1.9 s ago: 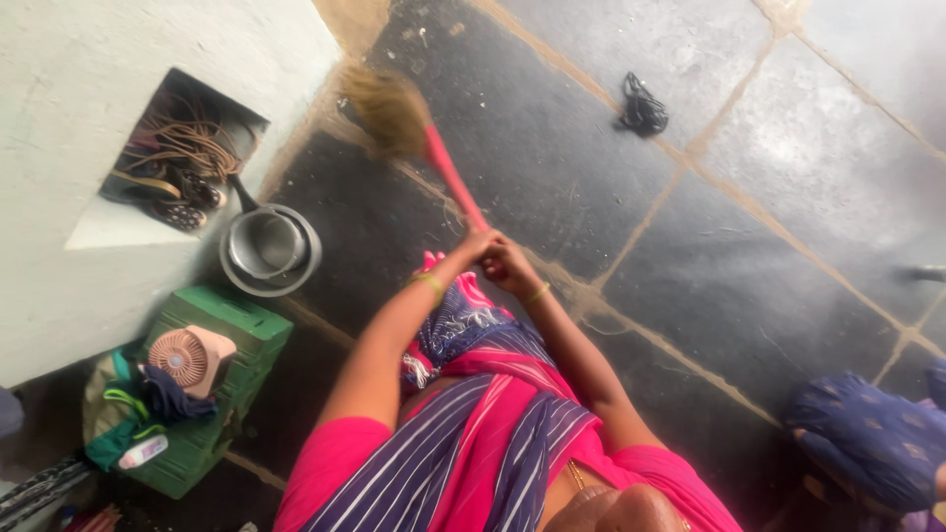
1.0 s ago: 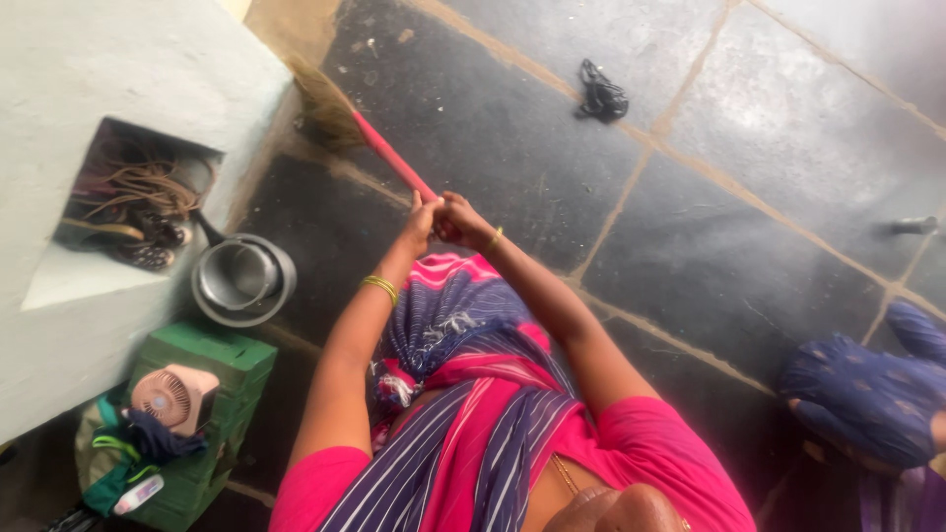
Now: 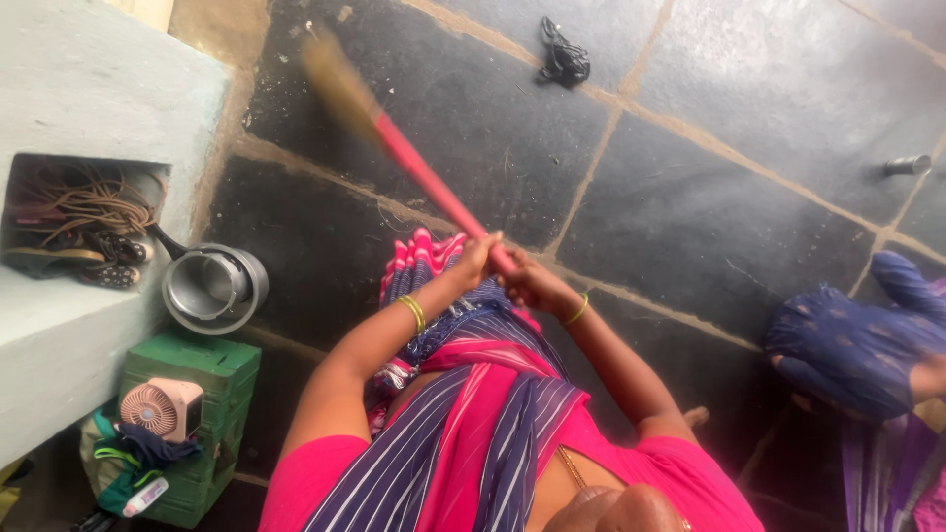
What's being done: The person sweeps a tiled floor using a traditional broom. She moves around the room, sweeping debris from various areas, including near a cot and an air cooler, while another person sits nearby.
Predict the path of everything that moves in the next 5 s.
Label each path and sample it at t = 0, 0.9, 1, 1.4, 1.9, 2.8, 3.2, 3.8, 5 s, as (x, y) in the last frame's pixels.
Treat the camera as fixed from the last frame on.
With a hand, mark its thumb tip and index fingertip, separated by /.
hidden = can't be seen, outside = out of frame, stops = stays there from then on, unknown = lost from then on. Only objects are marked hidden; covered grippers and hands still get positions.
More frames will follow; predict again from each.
grass broom with pink handle: (393, 139) (513, 67) (462, 69) (428, 78) outside outside outside outside outside
left hand: (497, 234)/(498, 238) (547, 208)/(535, 207) (526, 216)/(514, 214) (515, 167)/(516, 179) (461, 80)/(447, 63) (437, 21)/(431, 2) (360, 17)/(349, 27) outside outside
right hand: (505, 279)/(498, 252) (534, 264)/(550, 230) (524, 260)/(532, 226) (503, 189)/(500, 177) (434, 99)/(458, 76) (397, 26)/(431, 21) (345, 28)/(347, 11) outside outside

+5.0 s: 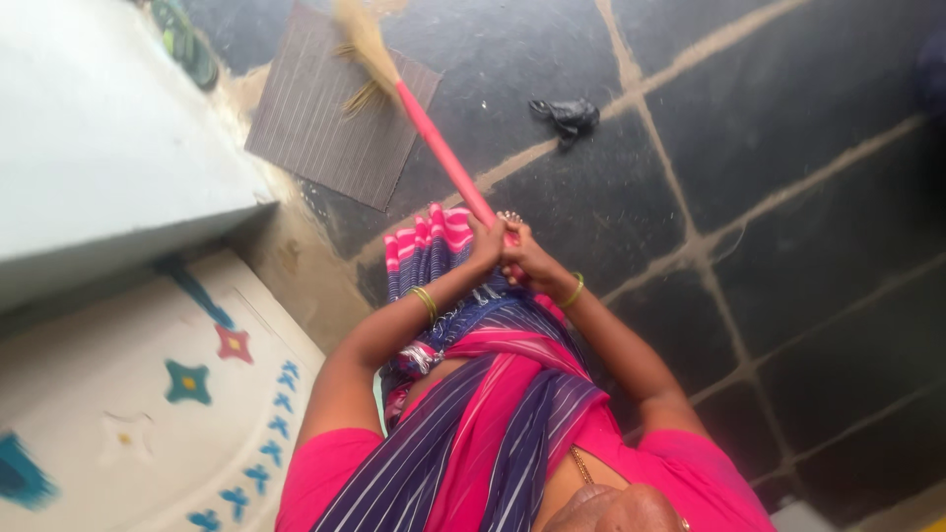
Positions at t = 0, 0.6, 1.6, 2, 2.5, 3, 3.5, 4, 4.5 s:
grass broom with pink handle: (409, 103) (512, 93) (632, 209) (697, 360) (626, 290) (667, 285) (568, 340) (546, 182) (500, 284)
left hand: (501, 220)/(478, 215) (540, 237)/(522, 216) (569, 339)/(568, 298) (567, 434)/(565, 415) (553, 360)/(545, 360) (575, 374)/(566, 352) (495, 376)/(494, 376) (493, 275)/(485, 254) (446, 321)/(446, 323)
right hand: (501, 257)/(507, 223) (525, 270)/(541, 242) (553, 370)/(566, 349) (552, 421)/(545, 421) (542, 353)/(536, 344) (557, 374)/(560, 362) (483, 355)/(481, 350) (469, 272)/(466, 266) (427, 312)/(424, 309)

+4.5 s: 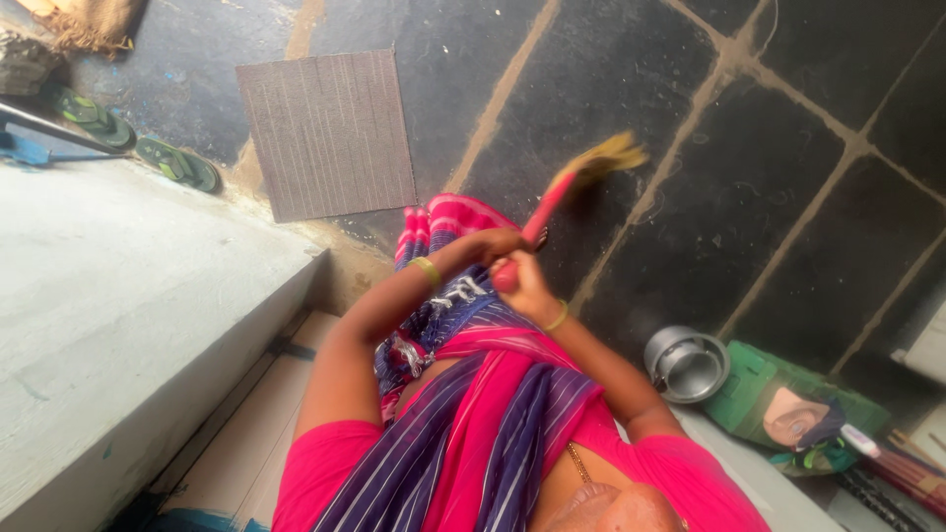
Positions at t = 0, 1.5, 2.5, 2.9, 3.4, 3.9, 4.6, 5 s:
grass broom with pink handle: (559, 189) (435, 39) outside outside (277, 97) outside outside outside
crumpled black plastic bag: (544, 3) (544, 3) (544, 3) (544, 3) (544, 3) outside outside outside
left hand: (528, 253)/(529, 256) (448, 428)/(456, 448) (460, 52)/(440, 32) outside/(426, 6) (419, 75)/(422, 86) (397, 50)/(398, 45) outside outside
right hand: (507, 253)/(503, 252) (440, 157)/(440, 157) (461, 68)/(453, 85) (430, 1)/(433, 6) (420, 105)/(413, 108) (394, 74)/(390, 46) outside outside

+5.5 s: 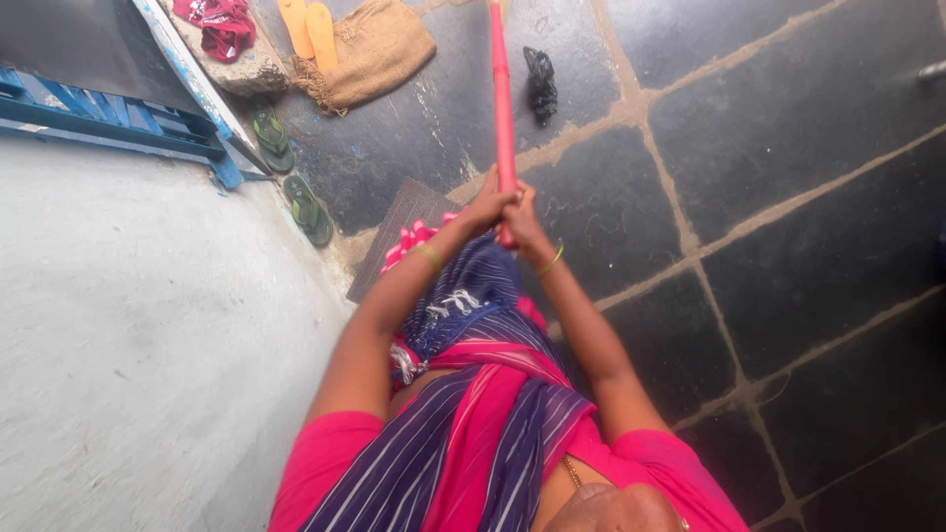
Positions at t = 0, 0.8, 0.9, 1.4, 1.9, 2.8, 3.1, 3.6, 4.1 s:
grass broom with pink handle: (500, 66) outside outside outside outside (479, 51) outside (588, 54) outside
left hand: (515, 195)/(502, 165) (504, 129)/(476, 99) (504, 126)/(472, 107) (522, 93)/(498, 72) (516, 106)/(503, 96) (437, 137)/(438, 151) (432, 45)/(424, 15) (484, 158)/(497, 135) (474, 82)/(476, 78)
right hand: (502, 206)/(516, 183) (491, 138)/(505, 111) (493, 138)/(503, 113) (510, 93)/(523, 77) (494, 107)/(508, 98) (406, 111)/(413, 105) (416, 41)/(434, 29) (456, 133)/(480, 134) (450, 86)/(468, 77)

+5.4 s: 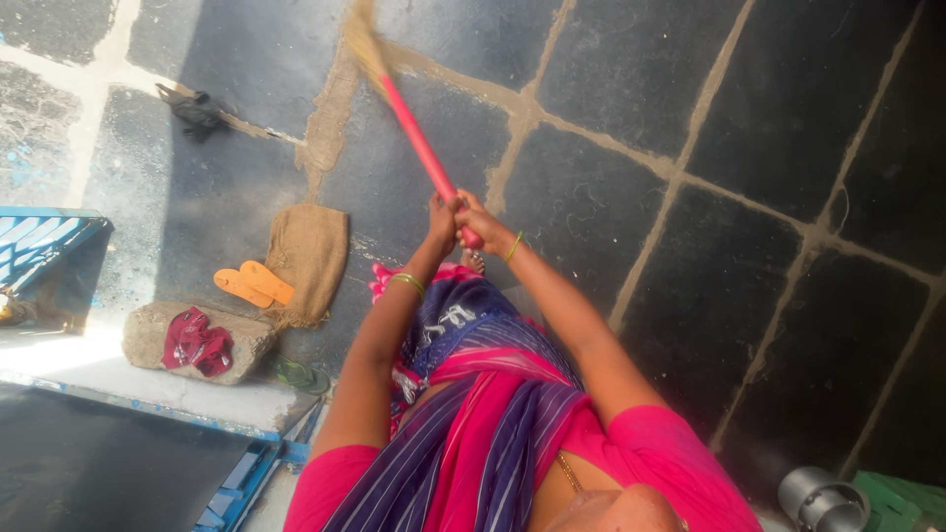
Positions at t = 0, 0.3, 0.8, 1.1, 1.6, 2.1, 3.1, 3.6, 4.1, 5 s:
grass broom with pink handle: (396, 100) (433, 77) (602, 171) (530, 85) outside (636, 91) outside (771, 107) outside (697, 125)
left hand: (459, 197)/(442, 188) (521, 223)/(500, 211) (570, 255)/(562, 255) (507, 186)/(507, 190) (476, 135)/(457, 128) (556, 195)/(551, 185) (633, 148)/(622, 114) (866, 113)/(907, 83) outside (700, 293)/(749, 319)
right hand: (455, 220)/(458, 190) (515, 245)/(519, 212) (544, 255)/(545, 248) (481, 200)/(492, 185) (471, 152)/(474, 127) (529, 182)/(546, 177) (622, 177)/(633, 149) (691, 153)/(698, 160) (586, 138)/(587, 118) (642, 191)/(647, 194)

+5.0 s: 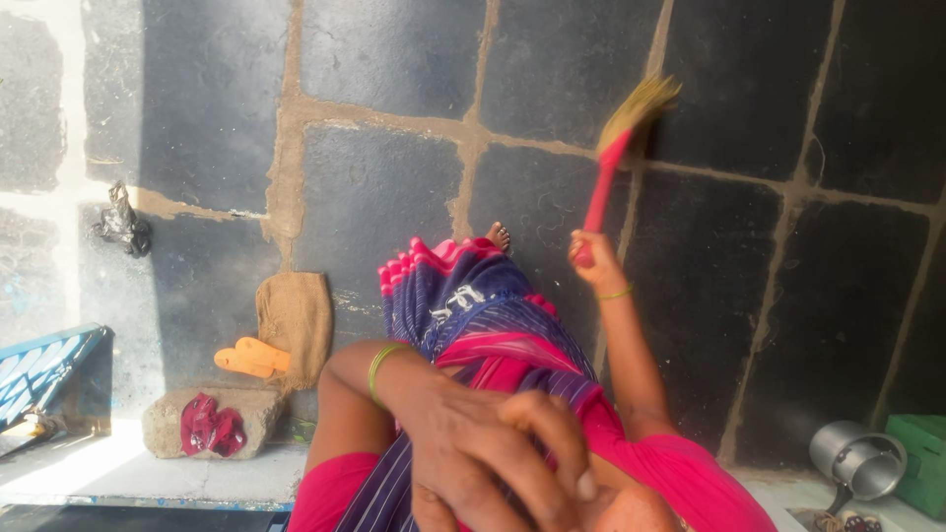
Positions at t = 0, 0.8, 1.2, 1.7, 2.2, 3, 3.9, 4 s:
grass broom with pink handle: (610, 157) (401, 122) (571, 174) (436, 84) (465, 4) (477, 12) outside outside
left hand: outside (481, 242)/(451, 221) (532, 284)/(550, 271) (474, 183)/(468, 183) (528, 134)/(508, 131) (482, 119)/(484, 119) (484, 83)/(476, 71) (478, 82)/(475, 81)
right hand: (573, 230)/(578, 232) (476, 281)/(478, 250) (510, 278)/(529, 264) (457, 219)/(467, 188) (520, 165)/(527, 132) (459, 153)/(477, 125) (454, 102)/(479, 83) (446, 105)/(470, 89)

